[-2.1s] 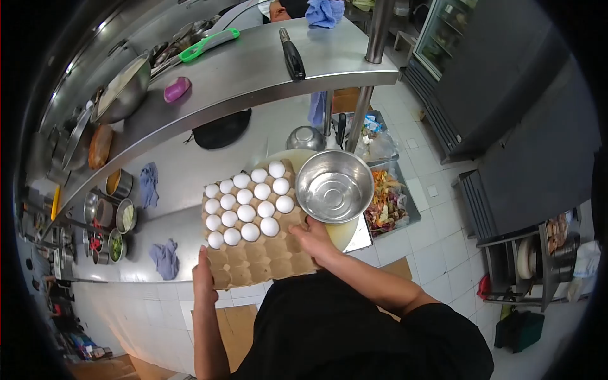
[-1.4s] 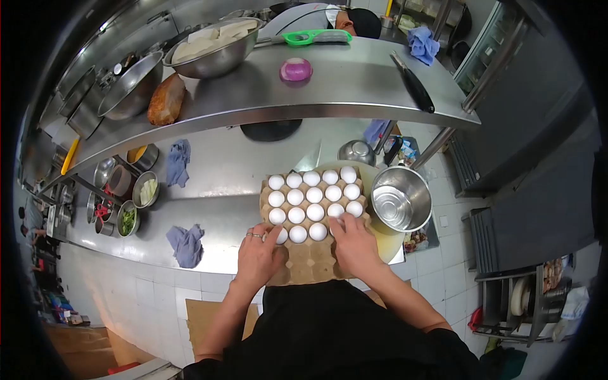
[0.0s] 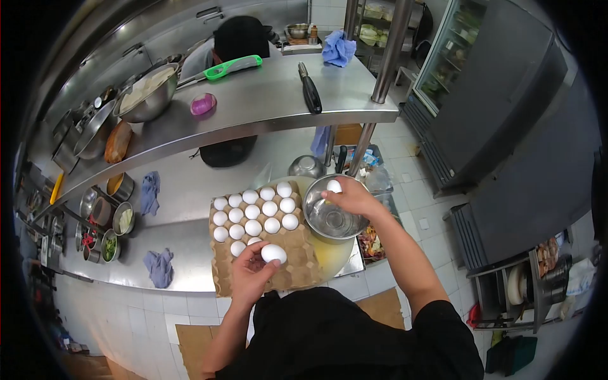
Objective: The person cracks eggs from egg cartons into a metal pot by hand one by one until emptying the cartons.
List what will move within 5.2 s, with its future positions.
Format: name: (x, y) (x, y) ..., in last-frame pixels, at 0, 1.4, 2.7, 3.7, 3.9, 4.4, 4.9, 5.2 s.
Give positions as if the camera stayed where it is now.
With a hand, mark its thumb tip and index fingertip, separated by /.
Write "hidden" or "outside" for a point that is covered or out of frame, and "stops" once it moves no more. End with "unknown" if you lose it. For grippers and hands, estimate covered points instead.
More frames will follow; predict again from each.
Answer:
white egg: (274, 254) (375, 159) hidden hidden hidden hidden hidden hidden
white egg: (255, 244) (268, 244) (330, 244) (351, 182) (334, 195) (358, 165) hidden hidden
white egg: (237, 249) (237, 249) (237, 249) (237, 244) (267, 242) (299, 241) (335, 240) (388, 153)
left hand: (277, 260)/(269, 241) (256, 253)/(258, 236) (312, 247)/(296, 224) (242, 241)/(230, 238) (270, 239)/(258, 234) (302, 238)/(290, 227) (331, 235)/(320, 217) (250, 224)/(232, 211)
right hand: (323, 191)/(330, 186) (373, 153)/(373, 144) (343, 229)/(340, 198) (337, 190)/(337, 183) (321, 200)/(331, 190) (337, 169)/(348, 151) (332, 253)/(322, 226) (389, 144)/(390, 137)

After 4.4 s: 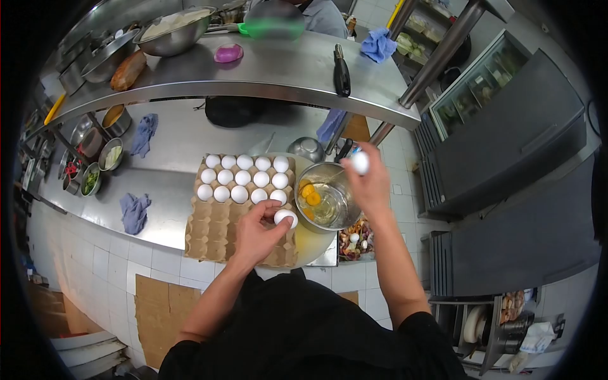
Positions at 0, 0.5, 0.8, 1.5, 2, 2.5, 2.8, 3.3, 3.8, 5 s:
white egg: (285, 219) (321, 228) (395, 158) (334, 178) (396, 181) hidden hidden hidden hidden hidden
white egg: (204, 192) (204, 192) (204, 191) (202, 188) (268, 201) (372, 169) (379, 157) (330, 181) (387, 182) hidden
white egg: (208, 176) (208, 176) (208, 176) (208, 176) (208, 176) (208, 176) (208, 176) (206, 172) (284, 189) (334, 177)
left hand: (289, 217)/(279, 203) (320, 222)/(313, 201) (239, 189)/(225, 171) (203, 186)/(195, 182) (260, 197)/(259, 190) (292, 191)/(287, 179) (213, 175)/(204, 162) (209, 169)/(201, 163) (277, 184)/(274, 171) (219, 149)/(209, 142)
right hand: (344, 158)/(360, 144) (316, 241)/(313, 210) (399, 150)/(401, 145) (322, 179)/(331, 175) (380, 182)/(396, 169) (367, 165)/(369, 150) (386, 150)/(381, 142) (320, 181)/(331, 173) (380, 177)/(396, 160) (324, 178)/(331, 175)

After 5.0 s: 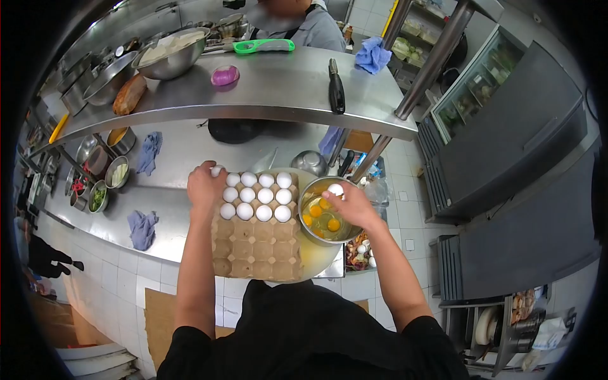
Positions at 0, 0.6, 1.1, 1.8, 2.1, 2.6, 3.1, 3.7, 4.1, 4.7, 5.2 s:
white egg: (217, 172) (322, 212) (379, 170) (331, 195) (384, 186) hidden hidden hidden hidden hidden hidden
white egg: (233, 179) (233, 179) (236, 177) (241, 175) (286, 199) (351, 200) (384, 175) (325, 198) (393, 191) hidden hidden
white egg: (230, 194) (230, 194) (230, 194) (230, 194) (230, 194) (230, 194) (230, 194) (262, 198) (300, 216) (392, 166) (353, 193)
left hand: (223, 168)/(212, 161) (321, 207)/(315, 192) (251, 177)/(237, 158) (243, 175)/(235, 166) (283, 197)/(277, 182) (325, 207)/(317, 187) (234, 192)/(227, 185) (264, 198)/(255, 187) (298, 212)/(291, 198) (254, 202)/(240, 183) (229, 206)/(220, 200)
right hand: (325, 192)/(333, 189) (376, 208)/(388, 184) (396, 158)/(397, 152) (324, 199)/(337, 188) (367, 182)/(383, 168) (344, 208)/(346, 182) (392, 167)/(387, 159) (314, 202)/(327, 198) (380, 193)/(396, 176) (400, 160)/(403, 154) (338, 195)/(339, 190)

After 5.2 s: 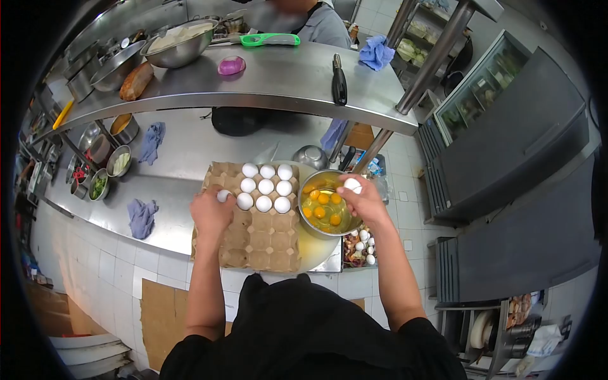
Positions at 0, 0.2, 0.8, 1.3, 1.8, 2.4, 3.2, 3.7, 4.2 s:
white egg: (352, 186) (332, 192) (357, 172) hidden hidden hidden hidden hidden hidden
white egg: (224, 197) (233, 195) (279, 206) (328, 219) (373, 168) (335, 191) hidden hidden hidden
white egg: (250, 170) (250, 170) (250, 170) (250, 170) (251, 169) (266, 173) (340, 212) (383, 171) (332, 191)
left hand: (229, 195)/(221, 189) (235, 193)/(227, 184) (280, 204)/(275, 197) (325, 213)/(317, 196) (253, 166)/(243, 155) (270, 176)/(261, 164) (335, 207)/(331, 191) (252, 189)/(243, 177) (258, 181)/(249, 172)
right hand: (337, 188)/(339, 183) (321, 191)/(330, 187) (344, 167)/(353, 157) (342, 216)/(353, 186) (383, 156)/(377, 152) (324, 192)/(336, 188) (335, 216)/(330, 190) (389, 163)/(387, 155) (321, 191)/(333, 184)

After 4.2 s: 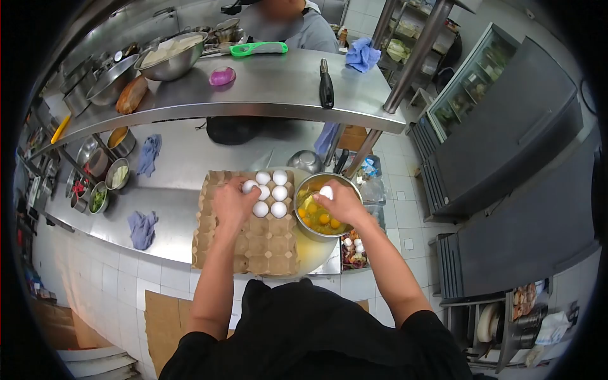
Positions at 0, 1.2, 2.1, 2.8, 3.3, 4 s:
white egg: (251, 188) (384, 162) (322, 193) (380, 188) hidden hidden
white egg: (242, 207) (242, 207) (244, 201) (299, 211) (389, 166) (331, 192)
left hand: (254, 187)/(245, 179) (298, 197)/(283, 176) (249, 201)/(240, 193) (299, 210)/(291, 195) (295, 177)/(281, 160) (270, 177)/(262, 168)
right hand: (315, 193)/(327, 187) (369, 161)/(370, 148) (312, 194)/(321, 189) (371, 185)/(384, 168) (391, 157)/(390, 150) (319, 194)/(324, 183)

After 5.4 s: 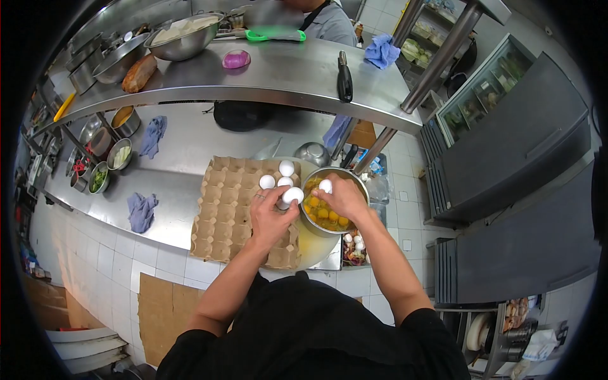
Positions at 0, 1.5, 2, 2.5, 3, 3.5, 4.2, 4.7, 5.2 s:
white egg: (294, 196) (386, 173) (333, 185) (392, 186) hidden hidden hidden hidden hidden
white egg: (286, 168) (289, 165) (293, 166) (318, 191) (392, 165) (374, 179) (336, 175) hidden hidden
white egg: (285, 183) (285, 183) (285, 183) (285, 183) (285, 183) (285, 183) (290, 178) (342, 202) (380, 165)
left hand: (295, 200)/(288, 187) (296, 166)/(282, 159) (298, 167)/(290, 159) (319, 186)/(316, 176) (312, 180)/(307, 164) (280, 186)/(289, 175) (288, 181)/(286, 168) (341, 197)/(339, 187) (277, 207)/(286, 192)
right hand: (314, 191)/(328, 183) (392, 165)/(387, 157) (322, 185)/(332, 180) (385, 185)/(398, 167) (397, 158)/(396, 149) (380, 168)/(375, 162) (326, 178)/(335, 161) (337, 213)/(348, 178) (384, 157)/(381, 152)

